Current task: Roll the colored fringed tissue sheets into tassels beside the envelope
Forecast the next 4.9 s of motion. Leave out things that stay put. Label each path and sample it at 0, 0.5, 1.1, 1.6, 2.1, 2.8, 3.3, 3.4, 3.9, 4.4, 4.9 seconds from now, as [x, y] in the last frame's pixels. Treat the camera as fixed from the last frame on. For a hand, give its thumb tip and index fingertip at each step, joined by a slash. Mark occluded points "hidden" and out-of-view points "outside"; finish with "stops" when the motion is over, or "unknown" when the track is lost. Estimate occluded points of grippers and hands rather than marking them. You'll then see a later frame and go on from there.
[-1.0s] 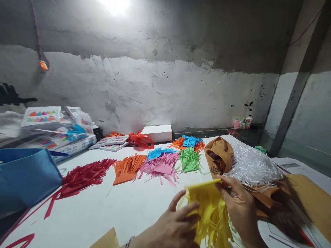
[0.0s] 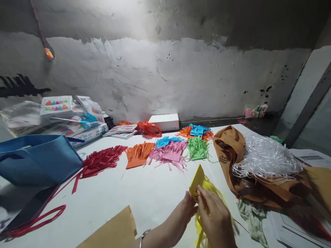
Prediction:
folded stack of yellow fringed tissue: [200, 185] [201, 192] [201, 187] [199, 188] [201, 186] stops
left hand: [188, 190]/[207, 188] [196, 201]/[200, 184] [198, 197]/[204, 188] [196, 196]/[202, 188] [198, 198]/[206, 194] [201, 199]/[203, 181] [201, 201]/[201, 178] [201, 201]/[201, 178] [200, 202]/[200, 180] [201, 202]/[201, 180] [204, 204]/[208, 187]
right hand: [201, 198]/[198, 188] [202, 196]/[200, 196] [201, 200]/[196, 205] [201, 198]/[200, 203] [200, 199]/[197, 205] [198, 196]/[196, 203] [198, 196]/[195, 203] [199, 196]/[195, 202] [198, 198]/[196, 203] [199, 197]/[196, 205] [201, 201]/[200, 205]

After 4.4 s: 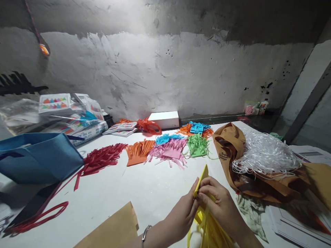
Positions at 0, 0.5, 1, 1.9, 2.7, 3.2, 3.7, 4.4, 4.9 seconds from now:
folded stack of yellow fringed tissue: [202, 183] [202, 183] [202, 188] [202, 198] [173, 144] [213, 145] [213, 149] stops
yellow fringed tissue sheet: hidden hidden hidden hidden hidden hidden [223, 210] [195, 235] [211, 195]
left hand: [201, 198]/[201, 176] [204, 200]/[208, 182] [200, 196]/[208, 186] [199, 195]/[207, 194] [166, 127]/[166, 128] [218, 147]/[217, 144] [219, 213]/[231, 190] outside/[187, 241] [181, 196]/[187, 198]
right hand: [199, 193]/[196, 200] [201, 196]/[200, 201] [206, 194]/[205, 197] [211, 186]/[200, 187] unknown

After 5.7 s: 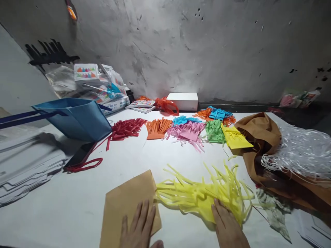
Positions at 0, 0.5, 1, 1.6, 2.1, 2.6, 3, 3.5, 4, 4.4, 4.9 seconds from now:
yellow fringed tissue sheet: [203, 198] [203, 198] [196, 206] [204, 203] [197, 204] [202, 208] [195, 210] [200, 209] [191, 211] [197, 213] [194, 207]
brown paper envelope: [129, 208] [121, 194] stops
left hand: [154, 232]/[156, 205] outside [150, 195]/[153, 181] [200, 240]/[200, 203] [179, 223]/[186, 201] [189, 219]/[197, 223] [188, 224]/[193, 231] [184, 222]/[193, 227] unknown
right hand: [220, 219]/[212, 206] [217, 219]/[210, 204] [213, 225]/[203, 212] [226, 222]/[232, 202] [218, 226]/[207, 217] [213, 226]/[209, 221] [201, 233]/[197, 211] [219, 226]/[218, 209] [218, 222]/[207, 221] [212, 214]/[209, 219] [210, 198]/[212, 209]

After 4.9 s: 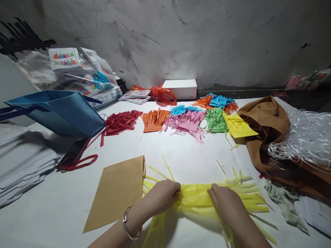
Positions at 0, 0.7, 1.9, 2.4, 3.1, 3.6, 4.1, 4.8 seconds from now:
yellow fringed tissue sheet: [195, 200] [192, 204] [189, 205] [192, 207] [189, 204] [190, 208] [194, 207] [189, 208]
left hand: [171, 196]/[173, 201] outside/[171, 225] [175, 187]/[177, 191] [179, 206]/[184, 211] [178, 188]/[177, 196] [182, 200]/[182, 204] [181, 188]/[181, 193] [185, 197]/[186, 200]
right hand: [212, 189]/[214, 200] [211, 190]/[213, 201] [205, 203]/[195, 202] [205, 207]/[197, 206] [204, 198]/[198, 202] [201, 201]/[197, 211] [211, 199]/[205, 202] [196, 198]/[195, 207]

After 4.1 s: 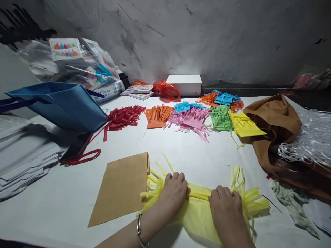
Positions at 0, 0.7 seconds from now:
left hand: [186, 186]/[185, 190] [189, 195]/[191, 198]
right hand: [217, 198]/[211, 200] [201, 196]/[200, 206]

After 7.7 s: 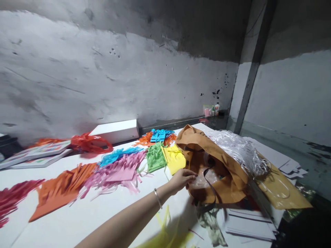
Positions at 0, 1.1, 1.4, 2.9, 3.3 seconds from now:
yellow fringed tissue sheet: [158, 238] outside outside outside outside
brown fabric tote bag: [215, 165] [202, 173] stops
left hand: [198, 177]/[197, 178] outside outside outside outside

